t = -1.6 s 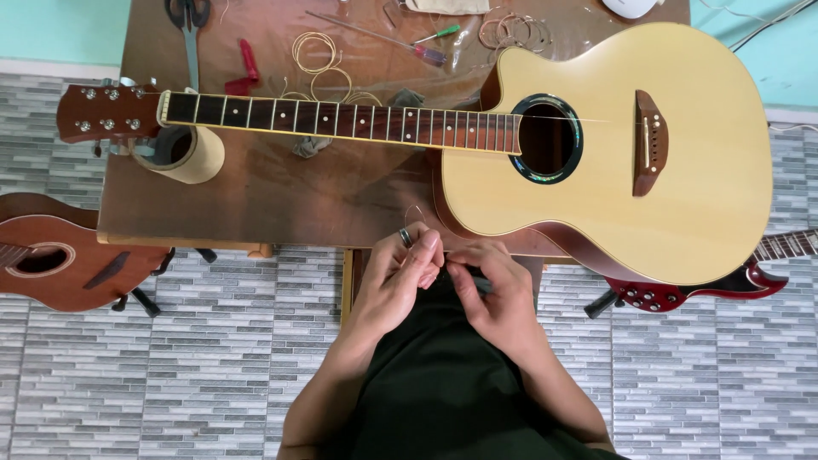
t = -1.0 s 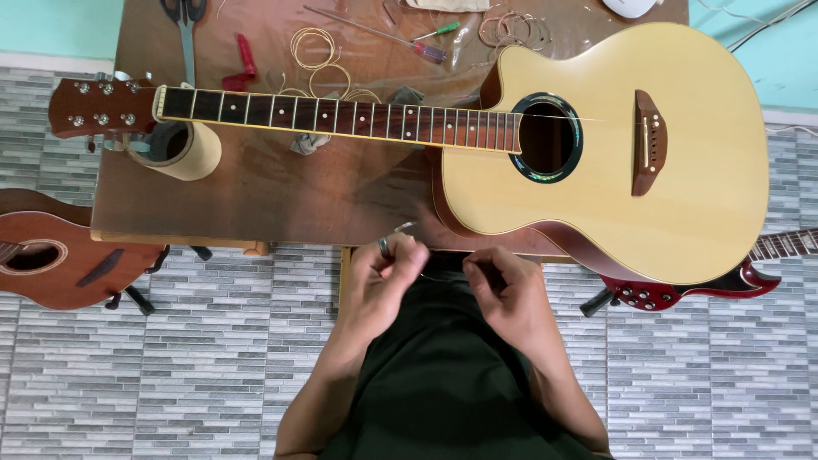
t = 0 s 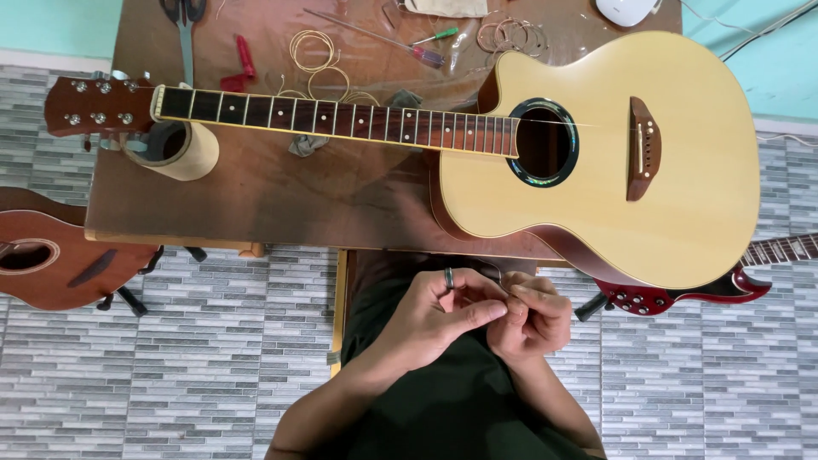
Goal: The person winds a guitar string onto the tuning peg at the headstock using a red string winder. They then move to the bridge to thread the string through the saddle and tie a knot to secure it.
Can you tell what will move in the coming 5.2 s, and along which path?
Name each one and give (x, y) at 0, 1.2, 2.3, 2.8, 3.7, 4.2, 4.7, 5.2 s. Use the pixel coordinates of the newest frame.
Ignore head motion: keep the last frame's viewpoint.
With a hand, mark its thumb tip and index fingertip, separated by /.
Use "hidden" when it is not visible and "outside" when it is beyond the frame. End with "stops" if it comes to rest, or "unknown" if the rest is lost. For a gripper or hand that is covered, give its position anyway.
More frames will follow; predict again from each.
thin steel guitar string: (504, 296) (486, 299) (498, 301) (499, 297) (482, 299) (495, 299) stops
left hand: (509, 308)/(511, 295) (470, 268)/(475, 266) (495, 294)/(492, 299) (488, 292)/(488, 300) (478, 277)/(478, 281) (483, 284)/(487, 288) stops
right hand: (515, 303)/(517, 295) (512, 285)/(511, 277) (504, 303)/(509, 296) (510, 300)/(512, 295) (501, 296)/(501, 284) (506, 290)/(507, 292) (504, 283)/(506, 285) (496, 297)/(503, 282)

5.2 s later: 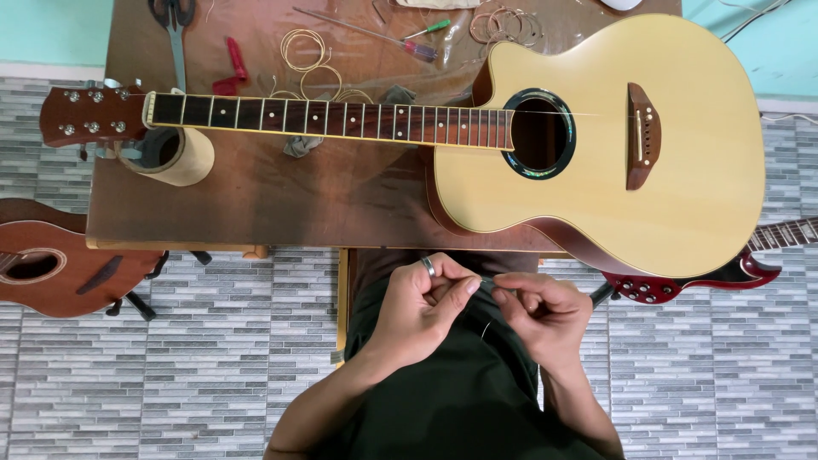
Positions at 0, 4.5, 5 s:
thin steel guitar string: (488, 291) (449, 159) (362, 165)
right hand: (492, 294)/(498, 280) (649, 137)/(652, 123) (654, 122)/(656, 125)

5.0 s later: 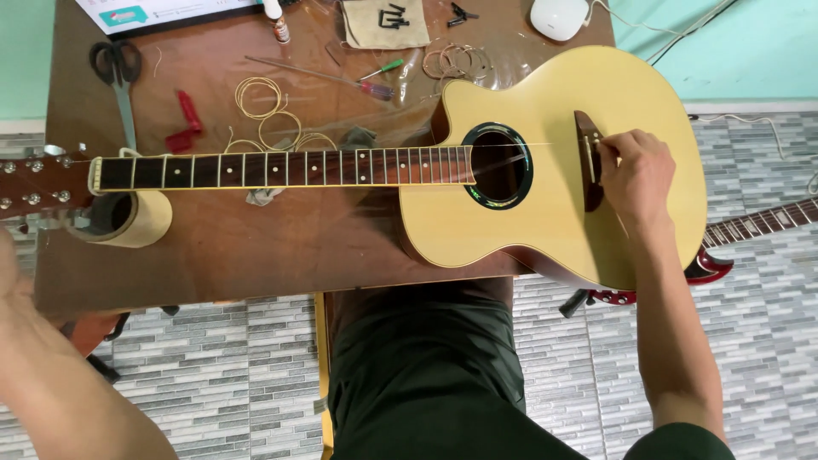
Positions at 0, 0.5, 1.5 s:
thin steel guitar string: (332, 204) (336, 206) (336, 224)
right hand: (604, 145)/(606, 147) (606, 158)/(609, 137) (403, 6)/(390, 1)

